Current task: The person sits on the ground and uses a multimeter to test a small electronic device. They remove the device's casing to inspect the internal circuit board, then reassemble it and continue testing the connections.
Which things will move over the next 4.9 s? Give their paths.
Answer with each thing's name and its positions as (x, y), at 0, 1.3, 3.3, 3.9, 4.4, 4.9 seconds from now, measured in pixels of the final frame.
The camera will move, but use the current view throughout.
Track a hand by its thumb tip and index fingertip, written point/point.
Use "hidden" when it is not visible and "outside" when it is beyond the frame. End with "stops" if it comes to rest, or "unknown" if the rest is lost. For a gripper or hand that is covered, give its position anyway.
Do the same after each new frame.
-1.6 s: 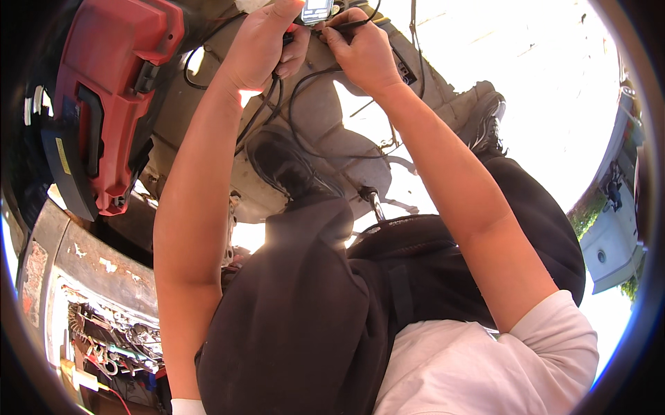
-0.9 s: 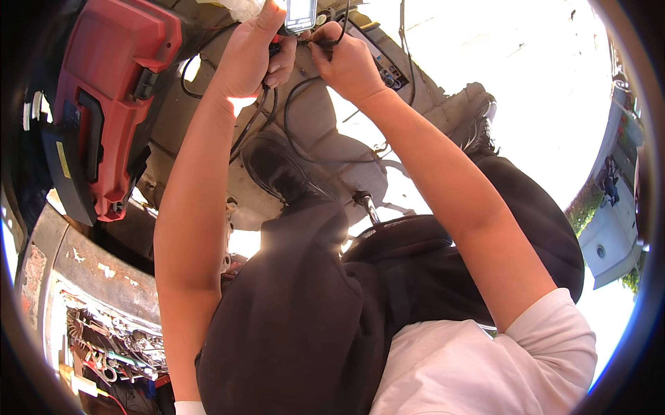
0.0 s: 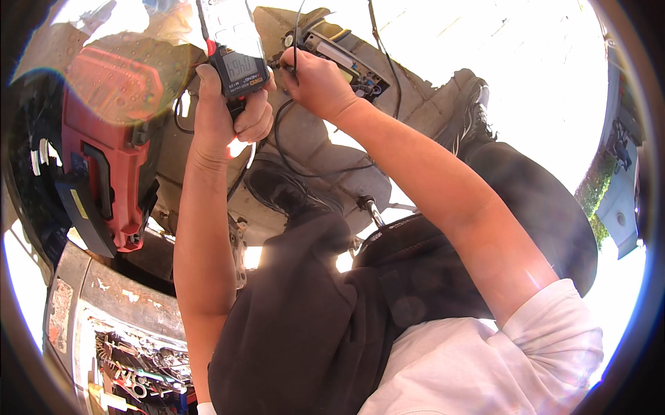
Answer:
black and red multimeter: (233, 41) (279, 49) (239, 44) stops
black test probe: (285, 66) hidden (339, 32) (314, 34) (313, 33) (305, 43)
left hand: (184, 66)/(274, 85) (231, 63)/(300, 103) (188, 55)/(271, 82) (193, 50)/(270, 77) (200, 50)/(270, 78) (190, 53)/(270, 77)
right hand: (286, 75)/(292, 66) outside/(267, 19) (319, 31)/(317, 34) (293, 46)/(298, 42) (293, 46)/(298, 43) (291, 57)/(293, 51)

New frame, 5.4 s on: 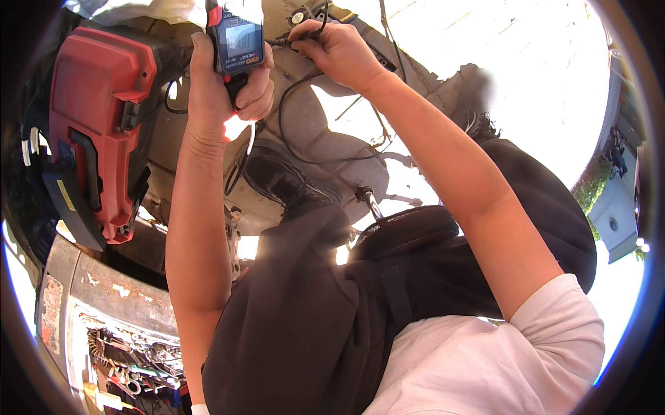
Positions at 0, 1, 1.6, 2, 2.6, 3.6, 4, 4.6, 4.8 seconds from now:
black and red multimeter: (235, 28) (256, 31) (272, 27) (274, 25) (273, 30) (234, 28) (237, 29) (251, 16) (261, 6)
black test probe: (309, 35) hidden hidden hidden hidden (323, 22) (325, 26) (318, 58) (319, 63)
black charger cable with plug: (249, 145) (259, 150) (256, 149) (257, 148) (258, 148) (242, 145) (243, 145) (245, 131) (248, 122)
left hand: (183, 30)/(271, 59) (191, 36)/(289, 70) (194, 31)/(296, 56) (209, 31)/(303, 53) (219, 31)/(300, 55) (190, 36)/(267, 53) (192, 36)/(267, 56) (206, 29)/(273, 48) (220, 19)/(276, 40)
right hand: (297, 45)/(293, 40) outside outside outside outside (301, 33)/(297, 32) (301, 39)/(299, 37) (303, 57)/(308, 49) (303, 62)/(307, 53)

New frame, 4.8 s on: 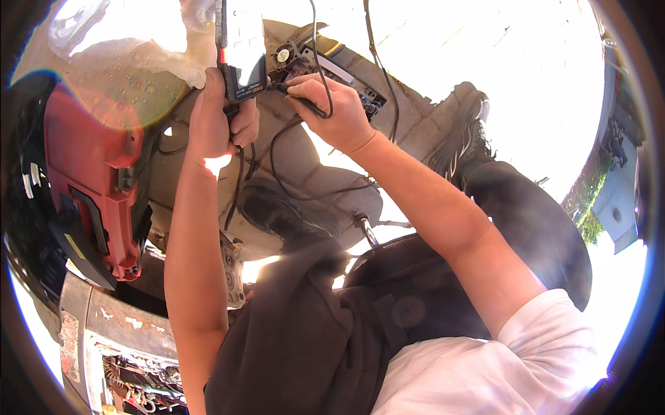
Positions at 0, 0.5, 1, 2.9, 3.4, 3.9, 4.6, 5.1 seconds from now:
black and red multimeter: (242, 47) (265, 34) (269, 34) (187, 71) (206, 75) (236, 60) (257, 50) (255, 48)
black test probe: (306, 103) (309, 106) (307, 108) (318, 95) (330, 89) (338, 92) (322, 73) (317, 72)
black charger cable with plug: (240, 171) (241, 147) (238, 143) (255, 147) (285, 176) (275, 169) (279, 159) (276, 159)
left hand: (202, 67)/(262, 81) (234, 46)/(259, 76) (238, 44)/(262, 72) (151, 113)/(221, 117) (166, 115)/(242, 115) (198, 93)/(255, 113) (233, 72)/(264, 98) (235, 72)/(270, 86)
right hand: (291, 102)/(294, 94) (292, 106)/(296, 97) (290, 104)/(293, 96) (288, 103)/(292, 112) (323, 101)/(322, 114) (300, 102)/(309, 107) (303, 91)/(308, 99) (293, 83)/(298, 93)

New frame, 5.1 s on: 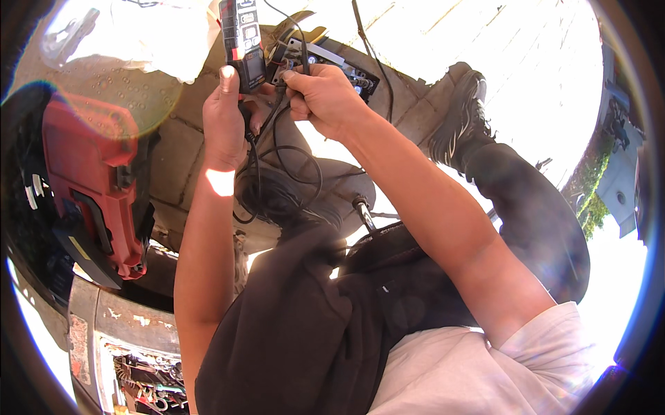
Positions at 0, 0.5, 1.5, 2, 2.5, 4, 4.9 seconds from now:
black and red multimeter: (242, 41) (241, 41) (245, 49) (247, 48) (247, 48) (247, 46) (229, 63)
black test probe: (306, 60) (298, 57) (300, 64) (298, 64) (319, 75) (305, 50) (318, 51)
open charger with circuit board: (328, 66) (328, 67) (328, 78) (326, 78) (325, 73) (325, 73) (314, 77)
left hand: (224, 66)/(260, 77) (224, 67)/(259, 79) (234, 72)/(257, 87) (227, 69)/(259, 83) (221, 68)/(262, 77) (222, 65)/(262, 74) (210, 84)/(202, 89)
right hand: (283, 72)/(288, 82) (282, 75)/(287, 81) (276, 75)/(286, 84) (274, 75)/(286, 83) (316, 48)/(302, 76) (281, 65)/(287, 67) (305, 61)/(305, 84)

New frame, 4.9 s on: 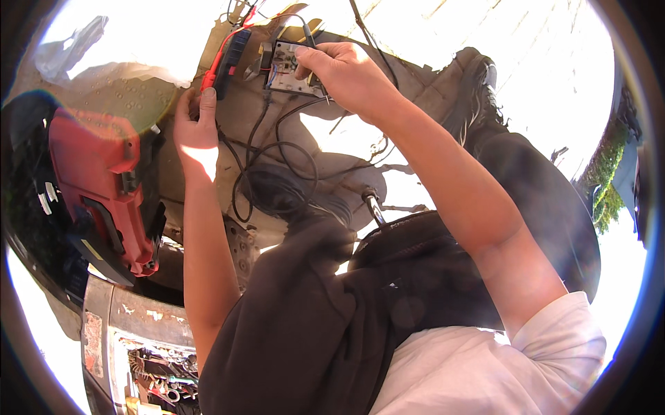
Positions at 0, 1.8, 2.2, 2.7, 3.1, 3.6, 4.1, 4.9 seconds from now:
black and red multimeter: (226, 62) hidden hidden (217, 52) stops
black test probe: (312, 44) hidden hidden (297, 64) (313, 70) (317, 72) (294, 73) (270, 59)
open charger with circuit board: (310, 71) (319, 54) (321, 58) (327, 66) stops
black charger cable with plug: (260, 147) hidden hidden (282, 134) (289, 151) (292, 150) (288, 149) (285, 146)
left hand: (208, 84)/(203, 89) (292, 36)/(293, 40) (280, 82)/(281, 81) (275, 100)/(276, 84) (276, 101)/(276, 86) (277, 100)/(277, 90) (269, 98)/(274, 88) (275, 105)/(274, 92)
right hand: (298, 54)/(302, 78) (289, 54)/(296, 64) (265, 58)/(274, 63) (283, 76)/(289, 90) (302, 61)/(296, 80) (300, 66)/(287, 78) (290, 80)/(284, 70) (291, 83)/(286, 79)

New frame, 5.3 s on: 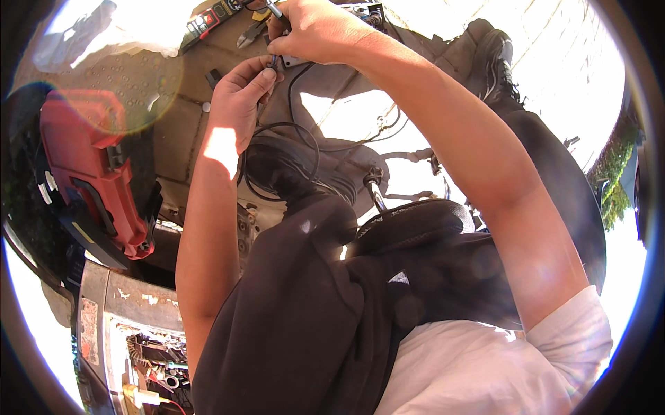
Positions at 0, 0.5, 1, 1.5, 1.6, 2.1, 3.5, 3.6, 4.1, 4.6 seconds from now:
black test probe: (281, 19) (322, 34) (319, 43) (318, 43) (316, 45) (312, 53) (318, 52) (319, 52) (316, 52) (310, 55)
black charger cable with plug: (286, 124) (288, 123) (288, 124) (290, 123) (289, 124) (292, 123) (299, 117) stops
left hand: (270, 70)/(276, 59) (265, 70)/(277, 60) (267, 69)/(278, 60) (266, 68)/(278, 57) (267, 68)/(277, 58) (275, 68)/(279, 63) (283, 62)/(282, 59) stops
right hand: (279, 45)/(282, 39) (293, 48)/(288, 45) (290, 56)/(285, 51) (289, 57)/(284, 51) (289, 60)/(284, 52) (292, 63)/(290, 50) (297, 61)/(295, 49) (298, 61)/(295, 50) (293, 60)/(292, 50) (292, 62)/(290, 49)

